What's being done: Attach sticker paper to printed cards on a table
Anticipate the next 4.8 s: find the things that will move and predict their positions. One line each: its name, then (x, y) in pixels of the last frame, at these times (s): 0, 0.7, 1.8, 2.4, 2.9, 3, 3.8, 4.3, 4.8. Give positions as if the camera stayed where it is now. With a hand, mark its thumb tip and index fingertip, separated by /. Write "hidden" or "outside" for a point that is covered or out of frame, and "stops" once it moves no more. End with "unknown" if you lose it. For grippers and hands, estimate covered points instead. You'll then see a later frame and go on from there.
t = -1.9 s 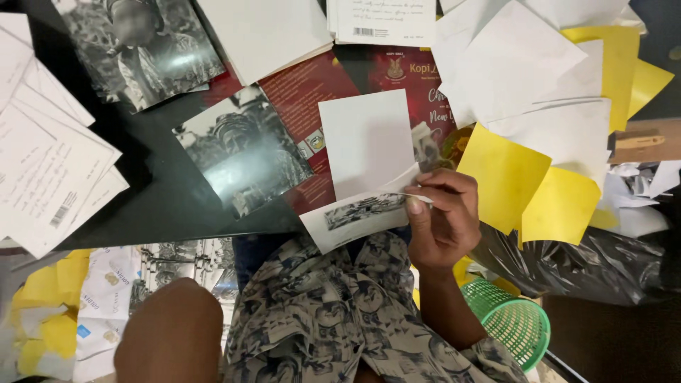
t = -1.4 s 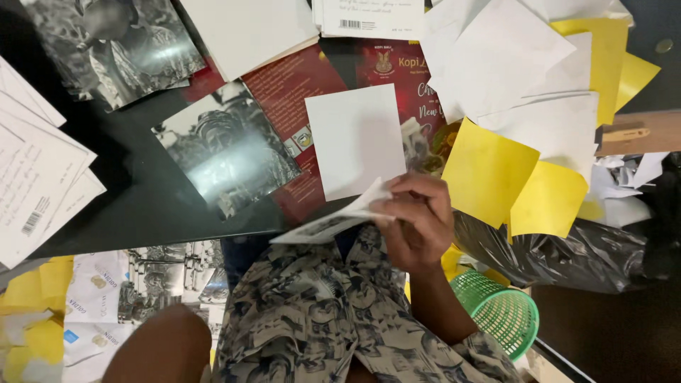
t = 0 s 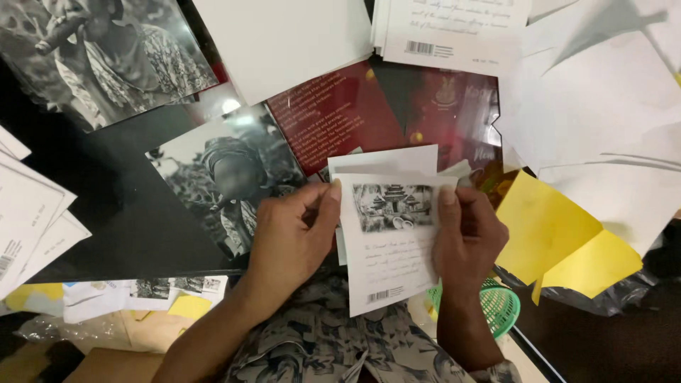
printed temple sticker sheet: (396, 243) (397, 218) (387, 194) (395, 351) (319, 222) (326, 228) (351, 223) (354, 206) (447, 238)
blank white adhesive card: (381, 163) (347, 235) (366, 244) hidden hidden hidden hidden hidden hidden
black-and-white portrait photo: (227, 181) (227, 181) (227, 181) (227, 181) (227, 181) (227, 181) (227, 181) (227, 181) (296, 228)
white backing paper: hidden hidden (410, 215) (379, 206) (354, 200) (358, 181) (534, 100) stops
left hand: (337, 190)/(351, 204) (327, 176)/(339, 188) (332, 201)/(328, 215) (355, 288)/(353, 284) (339, 242)/(327, 219) (354, 249)/(335, 218) (366, 261)/(343, 208) (353, 224)/(363, 180) (342, 257)/(325, 201)
right hand: (452, 187)/(442, 195) (438, 155)/(430, 173) (472, 167)/(467, 166) (445, 289)/(444, 284) (351, 217)/(386, 209) (357, 208)/(385, 203) (353, 212)/(354, 161) (362, 287)/(377, 256) (459, 284)/(453, 288)

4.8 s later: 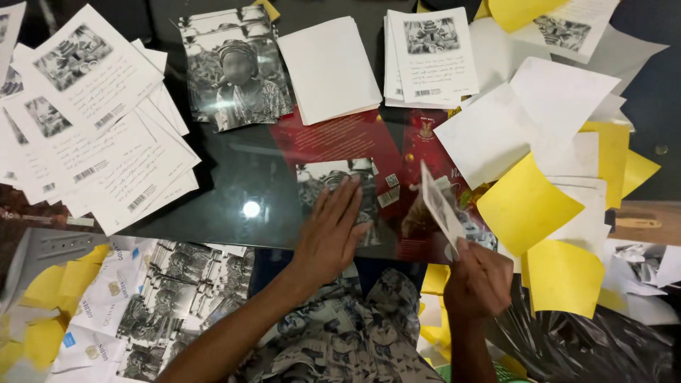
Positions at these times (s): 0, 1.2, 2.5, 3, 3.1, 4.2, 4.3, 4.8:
printed temple sticker sheet: (442, 210) (362, 188) (381, 198) (355, 184) (358, 184) (349, 223) (353, 222) (497, 300)
black-and-white portrait photo: (336, 200) (352, 185) stops
yellow backing paper: hidden hidden hidden hidden hidden (414, 241) (411, 235) (438, 313)
left hand: (366, 229)/(356, 185) (362, 224)/(368, 213) (372, 237)/(382, 230) (375, 228)/(383, 222) (370, 229)/(374, 213) (405, 253)/(401, 244) (408, 256)/(404, 247) (386, 252)/(392, 254)
right hand: (455, 249)/(450, 248) (386, 218)/(376, 221) (385, 230)/(383, 235) (388, 219)/(376, 228) (385, 215)/(374, 223) (397, 255)/(421, 254) (408, 254)/(411, 243) (507, 260)/(505, 262)

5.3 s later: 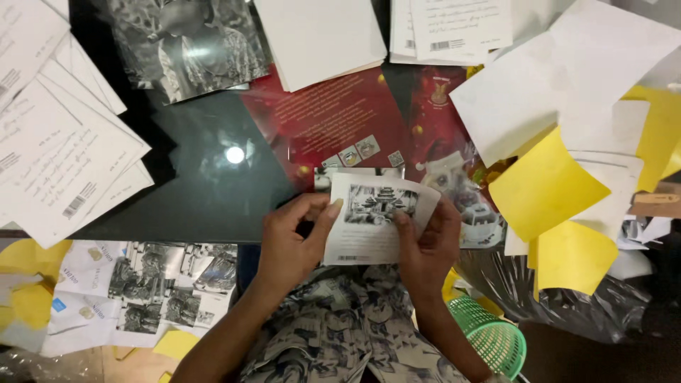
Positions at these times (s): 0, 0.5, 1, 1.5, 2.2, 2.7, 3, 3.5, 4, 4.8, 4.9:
printed temple sticker sheet: (378, 218) (357, 208) (356, 200) (365, 207) (369, 216) (361, 250) (343, 200) (355, 190) (362, 189) stops
black-and-white portrait photo: (360, 173) (352, 153) (354, 189) hidden hidden hidden hidden hidden hidden hidden hidden
yellow backing paper: hidden hidden hidden hidden hidden hidden (317, 246) (399, 184) (525, 204) stops
left hand: (341, 209)/(340, 195) (317, 188)/(326, 203) (314, 186)/(323, 196) (320, 188)/(325, 192) (320, 189)/(323, 195) (326, 201)/(321, 200) (308, 193)/(299, 163) (325, 208)/(350, 199) (358, 223)/(342, 165) (335, 242)/(316, 171) (335, 241)/(317, 168)
right hand: (404, 216)/(439, 193) (418, 186)/(410, 194) (406, 178)/(399, 186) (412, 174)/(404, 191) (409, 177)/(409, 195) (389, 200)/(388, 203) (485, 188)/(478, 190) (418, 192)/(417, 174) (378, 235)/(381, 197) (339, 209)/(333, 171) (354, 244)/(345, 207)

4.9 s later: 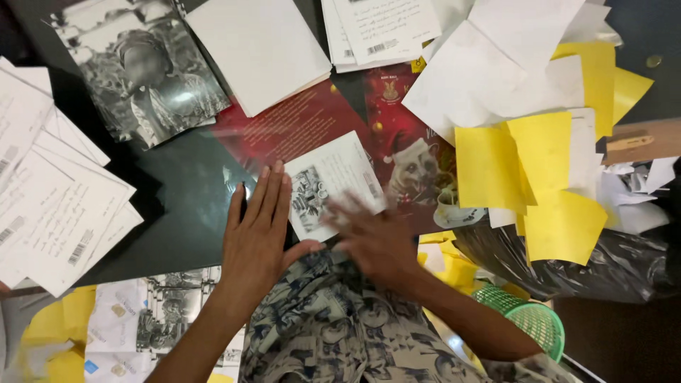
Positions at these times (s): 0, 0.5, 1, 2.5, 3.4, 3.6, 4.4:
printed temple sticker sheet: (334, 185) (333, 191) (299, 227) outside stops
printed temple sticker sheet: (387, 26) (387, 26) (387, 26) (399, 126) (395, 211) (399, 211) (403, 187)
left hand: (321, 242)/(289, 177) (322, 243)/(292, 177) (311, 237)/(293, 187) (350, 228)/(341, 194) (339, 239)/(354, 235) (348, 244)/(358, 237) (353, 236)/(361, 223)
right hand: (340, 241)/(326, 209) (355, 222)/(350, 191) (350, 210)/(360, 192) (429, 171)/(425, 185) (360, 239)/(360, 240) (364, 243)/(363, 241) (369, 227)/(364, 227)

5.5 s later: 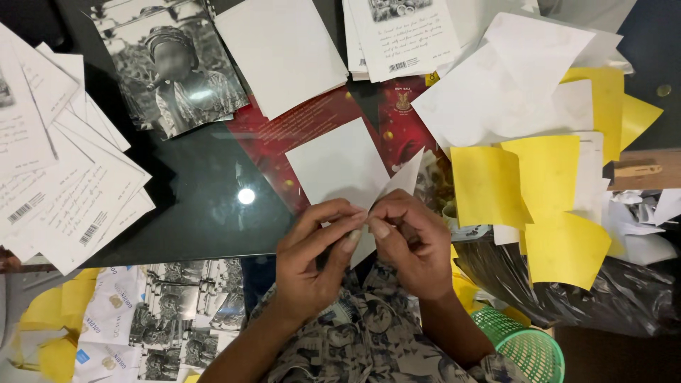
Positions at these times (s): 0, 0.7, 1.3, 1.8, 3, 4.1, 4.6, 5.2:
printed temple sticker sheet: (394, 191) (389, 188) (391, 187) (391, 192) (370, 263) (358, 229) (359, 217) (360, 214)
blank white adhesive card: (338, 170) (338, 170) (338, 170) (338, 170) (338, 170) (338, 170) (310, 213) (355, 188)
left hand: (355, 240)/(362, 216) (352, 236)/(362, 224) (348, 236)/(356, 227) (350, 238)/(351, 224) (376, 296)/(349, 244) (318, 195)/(327, 202) (307, 177)/(319, 193) (312, 177)/(314, 195)
right hand: (376, 222)/(370, 223) (374, 231)/(368, 233) (370, 228)/(361, 228) (372, 233)/(364, 229) (371, 263)/(387, 246) (406, 207)/(411, 202) (396, 179)/(396, 186) (395, 171)/(393, 186)

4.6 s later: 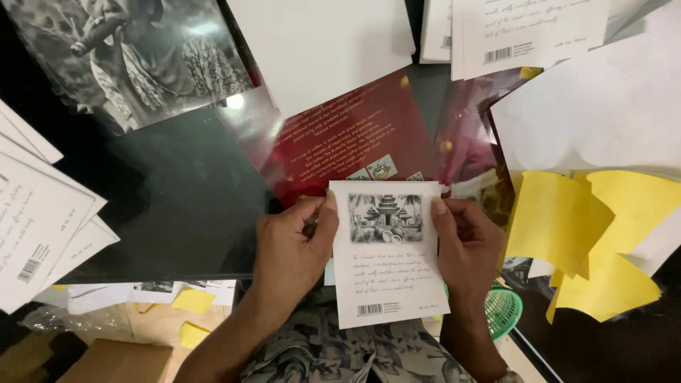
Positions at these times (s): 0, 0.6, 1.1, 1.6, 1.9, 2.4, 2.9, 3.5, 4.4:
printed temple sticker sheet: (387, 253) (389, 253) (387, 255) (386, 296) (383, 366) (331, 244) (356, 219) (348, 222) (461, 276)
blank white adhesive card: (332, 268) (398, 245) (398, 247) hidden hidden hidden hidden hidden hidden
white backing paper: hidden hidden hidden hidden hidden (385, 225) (440, 159) (604, 146) (604, 146)
black-and-white portrait photo: (128, 59) (128, 59) (128, 59) (128, 59) (128, 59) (128, 59) (128, 59) (128, 59) (266, 204)
left hand: (329, 199)/(342, 219) (335, 200)/(335, 220) (333, 199)/(329, 228) (324, 233)/(329, 246) (381, 304)/(380, 291) (342, 255)/(337, 234) (349, 262)/(384, 218) (351, 252)/(344, 220) (274, 235)/(283, 225)
right hand: (438, 200)/(435, 205) (442, 195)/(432, 209) (436, 196)/(433, 212) (429, 225)/(428, 221) (412, 291)/(406, 294) (366, 241)/(398, 239) (496, 114)/(507, 118) (365, 241)/(373, 187) (502, 316)/(494, 320)

